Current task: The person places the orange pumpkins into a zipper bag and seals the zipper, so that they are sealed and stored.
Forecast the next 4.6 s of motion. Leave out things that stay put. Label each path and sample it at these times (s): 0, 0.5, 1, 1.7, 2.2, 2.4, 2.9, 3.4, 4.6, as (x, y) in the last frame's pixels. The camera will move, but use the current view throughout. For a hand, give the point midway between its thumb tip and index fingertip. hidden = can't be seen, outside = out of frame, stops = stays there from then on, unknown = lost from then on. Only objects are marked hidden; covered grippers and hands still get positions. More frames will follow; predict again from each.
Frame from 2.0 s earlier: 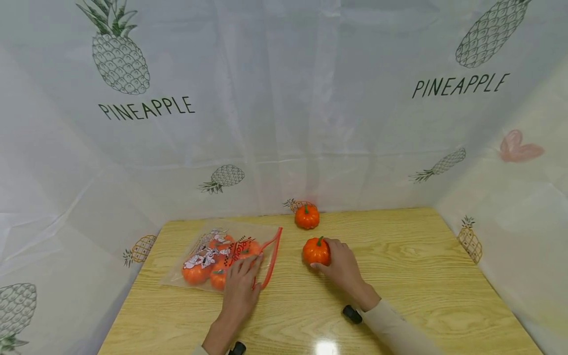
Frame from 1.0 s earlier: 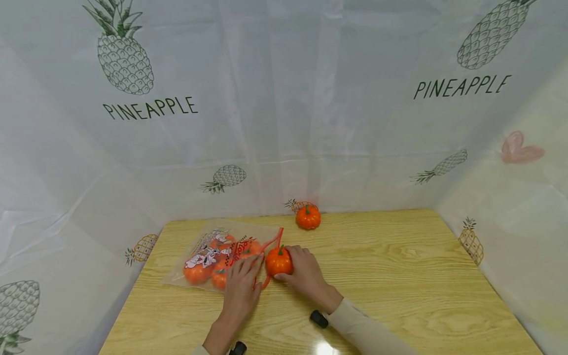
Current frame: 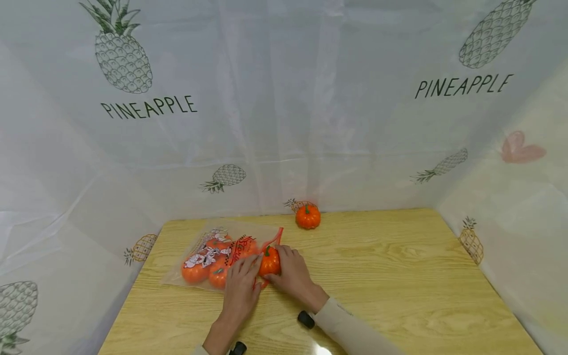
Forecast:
small orange pumpkin: (270, 261) (269, 257) (267, 252) (260, 249) (253, 247) stops
right hand: (271, 264) (270, 263) (271, 259) (268, 264) (278, 260) (292, 251) (317, 232) (319, 224) (309, 222)

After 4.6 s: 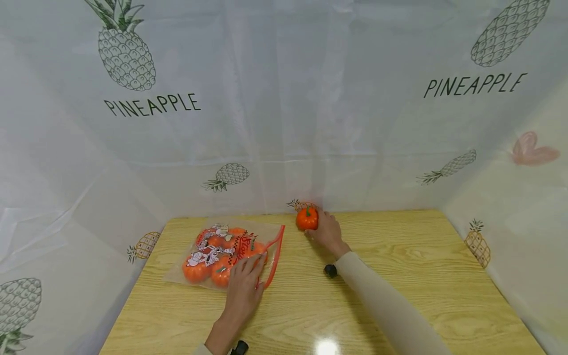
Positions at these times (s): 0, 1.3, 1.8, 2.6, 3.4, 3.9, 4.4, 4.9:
small orange pumpkin: (308, 219) (286, 270) (278, 273) (273, 265) (267, 264) (270, 258) stops
right hand: (313, 222) (290, 275) (282, 279) (274, 268) (269, 267) (272, 259) stops

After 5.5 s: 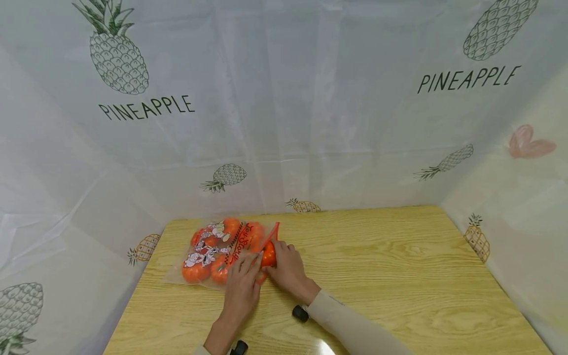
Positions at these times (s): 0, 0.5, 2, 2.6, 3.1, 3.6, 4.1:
small orange pumpkin: (266, 255) (260, 261) hidden (247, 260) stops
left hand: (260, 269) (259, 270) (262, 275) (250, 298) (250, 297) (251, 295) (251, 292)
right hand: (266, 258) (260, 265) (266, 266) (271, 274) (262, 286) (258, 291) (254, 290)

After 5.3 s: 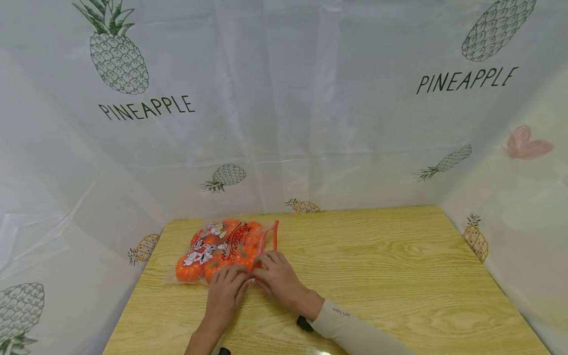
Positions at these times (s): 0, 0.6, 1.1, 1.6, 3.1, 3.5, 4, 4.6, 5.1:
right hand: (250, 284) (251, 283) (255, 275) (260, 271) (269, 255) (274, 250) (279, 244) (288, 236) (294, 233)

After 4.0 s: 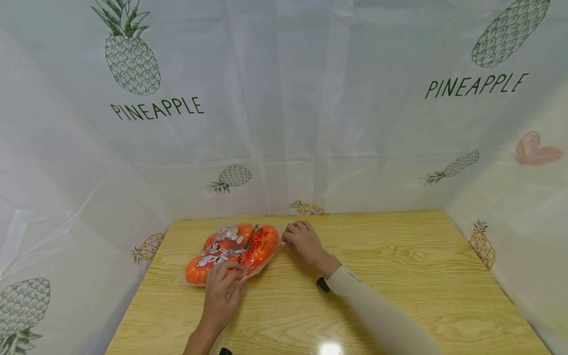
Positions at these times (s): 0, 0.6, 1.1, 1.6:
left hand: (247, 283) (246, 284) (246, 285) (262, 294)
right hand: (284, 245) (293, 238) (298, 235) (298, 233)

